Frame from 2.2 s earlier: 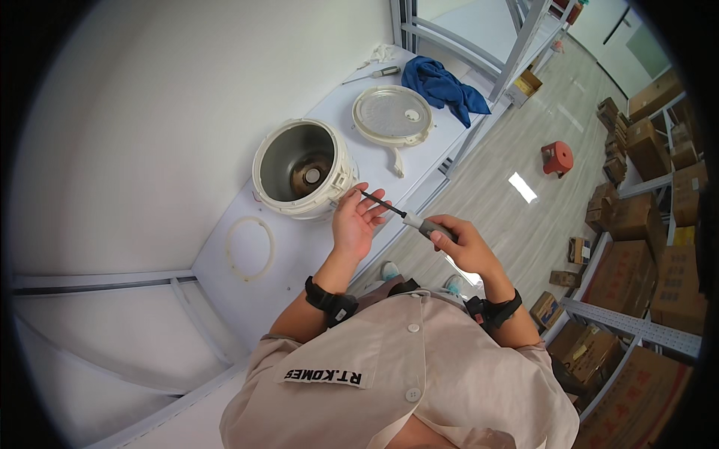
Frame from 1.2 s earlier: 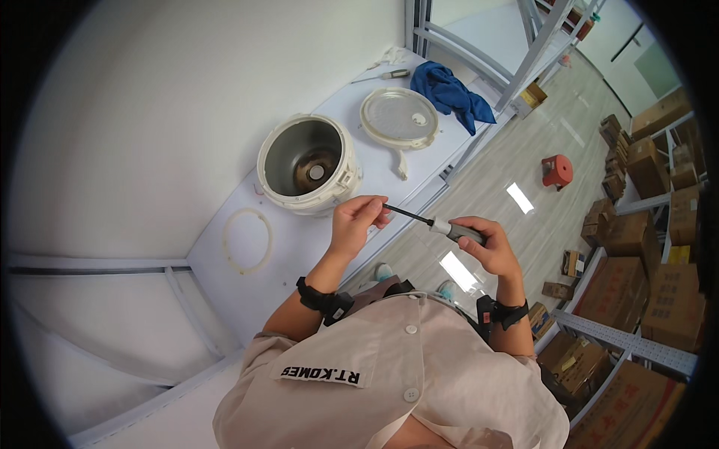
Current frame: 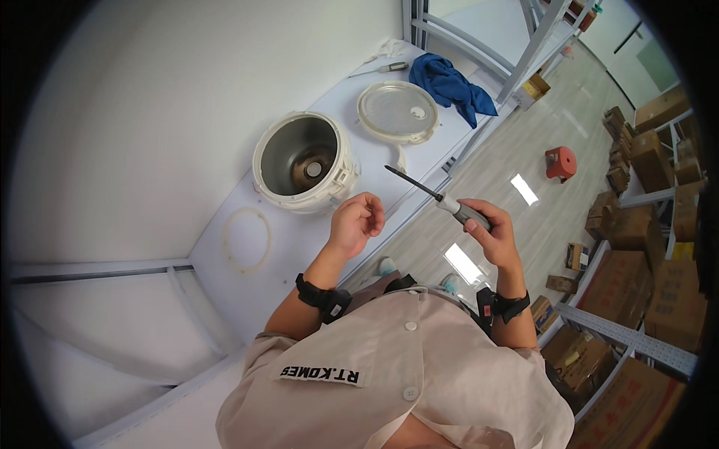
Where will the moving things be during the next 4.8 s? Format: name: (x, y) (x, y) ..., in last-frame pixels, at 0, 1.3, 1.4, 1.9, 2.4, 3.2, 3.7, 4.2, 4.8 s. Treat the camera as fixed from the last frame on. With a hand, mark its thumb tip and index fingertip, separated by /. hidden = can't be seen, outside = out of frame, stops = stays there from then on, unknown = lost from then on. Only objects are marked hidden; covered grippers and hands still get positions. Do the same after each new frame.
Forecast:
grey-handled screwdriver with black shaft: (445, 202) (416, 202) (414, 194) (405, 181) (377, 164) (378, 148) (376, 146) (370, 148) (383, 155)
left hand: (366, 209)/(377, 209) (333, 186)/(356, 192) (330, 186)/(356, 194) (333, 186)/(359, 201) (337, 188)/(363, 201) (351, 191)/(359, 203) (352, 189)/(365, 203) (352, 189)/(365, 202) (359, 196)/(370, 208)
right hand: (463, 223)/(458, 204) (436, 219)/(431, 202) (433, 218)/(430, 193) (387, 207)/(394, 200) (357, 183)/(358, 164) (357, 168)/(359, 166) (357, 170)/(360, 165) (353, 175)/(357, 165) (364, 182)/(366, 169)

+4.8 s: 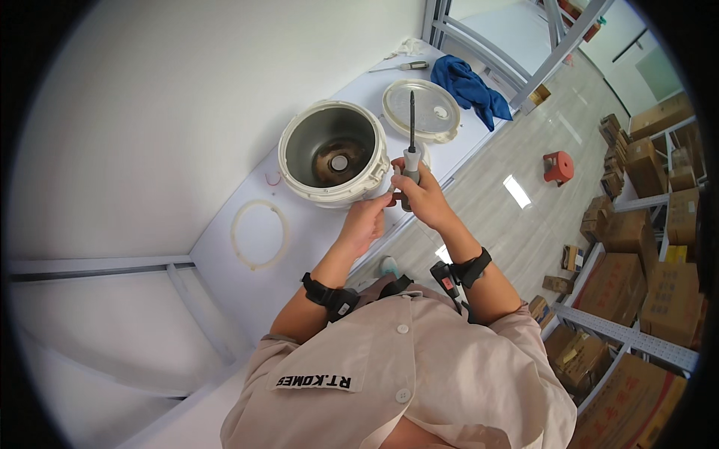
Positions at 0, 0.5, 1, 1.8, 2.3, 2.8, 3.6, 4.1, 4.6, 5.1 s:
grey-handled screwdriver with black shaft: (411, 152) (411, 155) (409, 156) (432, 177) (445, 169) (424, 149) (415, 139) (419, 130) (383, 116) (375, 110)
small translucent plastic condensation cup: hidden (392, 194) (391, 191) (405, 198) (418, 190) (410, 169) (399, 175) stops
left hand: (385, 192)/(394, 204) (383, 191)/(396, 208) (381, 196)/(393, 210) (409, 218)/(395, 193) (418, 210)/(400, 185) (408, 185)/(397, 187) (395, 180)/(389, 192) (395, 177)/(391, 199) (377, 189)/(378, 211) (291, 215)/(301, 213)
right hand: (392, 177)/(392, 165) (395, 175)/(395, 167) (393, 176)/(393, 167) (419, 199)/(420, 189) (432, 190)/(434, 185) (421, 174)/(427, 173) (423, 162)/(425, 158) (427, 153)/(425, 149) (391, 144)/(388, 138) (374, 131)/(365, 130)

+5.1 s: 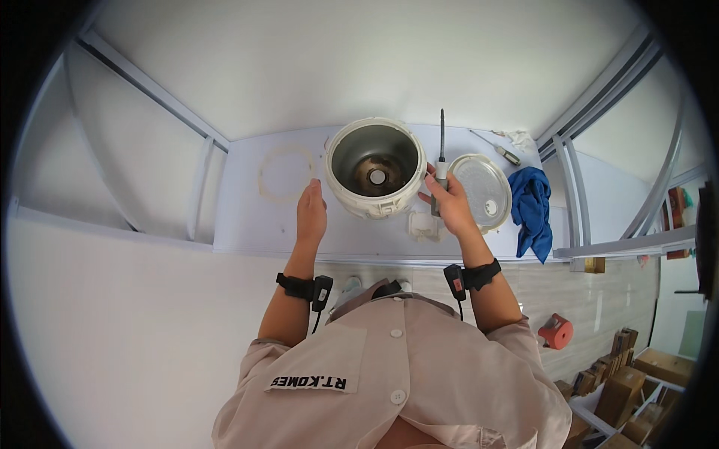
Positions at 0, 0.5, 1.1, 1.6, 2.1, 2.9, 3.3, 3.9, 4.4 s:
grey-handled screwdriver with black shaft: (442, 163) (403, 171) (420, 183) (438, 194) (467, 206) (503, 222) (498, 213) (458, 234) (366, 245)
white rice cooker body: (375, 168) (342, 170) (331, 169) stops
small translucent plastic condensation cup: (422, 224) (422, 224) (422, 224) (422, 224) (422, 224) (425, 225) (424, 221) (435, 227) (375, 224)
left hand: (316, 182)/(326, 186) (305, 172)/(313, 177) (295, 206)/(304, 205) (328, 253)/(335, 245) (372, 240)/(377, 240) (420, 247)/(416, 214) (429, 240)/(414, 216) (430, 212)/(423, 237) (374, 216)/(365, 240)
right hand: (425, 177)/(422, 170) (387, 186)/(390, 187) (403, 198)/(403, 198) (421, 210)/(421, 211) (450, 220)/(449, 222) (486, 233)/(484, 235) (480, 228)/(482, 227) (426, 254)/(447, 221) (363, 252)/(380, 221)

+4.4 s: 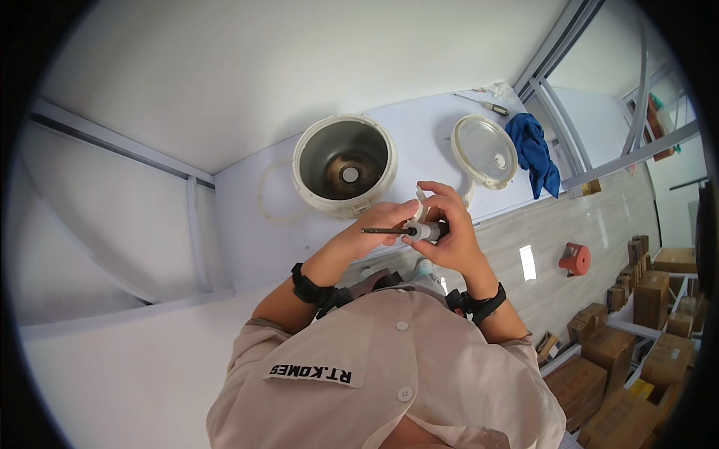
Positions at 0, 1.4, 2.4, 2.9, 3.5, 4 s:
grey-handled screwdriver with black shaft: (413, 231) (361, 229) (359, 225) (372, 224) stops
small translucent plastic condensation cup: (421, 207) (374, 219) (374, 219) hidden hidden hidden
left hand: (412, 200)/(407, 227) (357, 219)/(360, 190) (350, 221)/(362, 191) (351, 220)/(362, 192) (353, 220)/(361, 192) (358, 218)/(363, 192)
right hand: (410, 239)/(422, 203) (357, 232)/(381, 212) (360, 227)/(379, 207) (365, 224)/(380, 206) (366, 226)/(377, 206) (371, 224)/(380, 207)

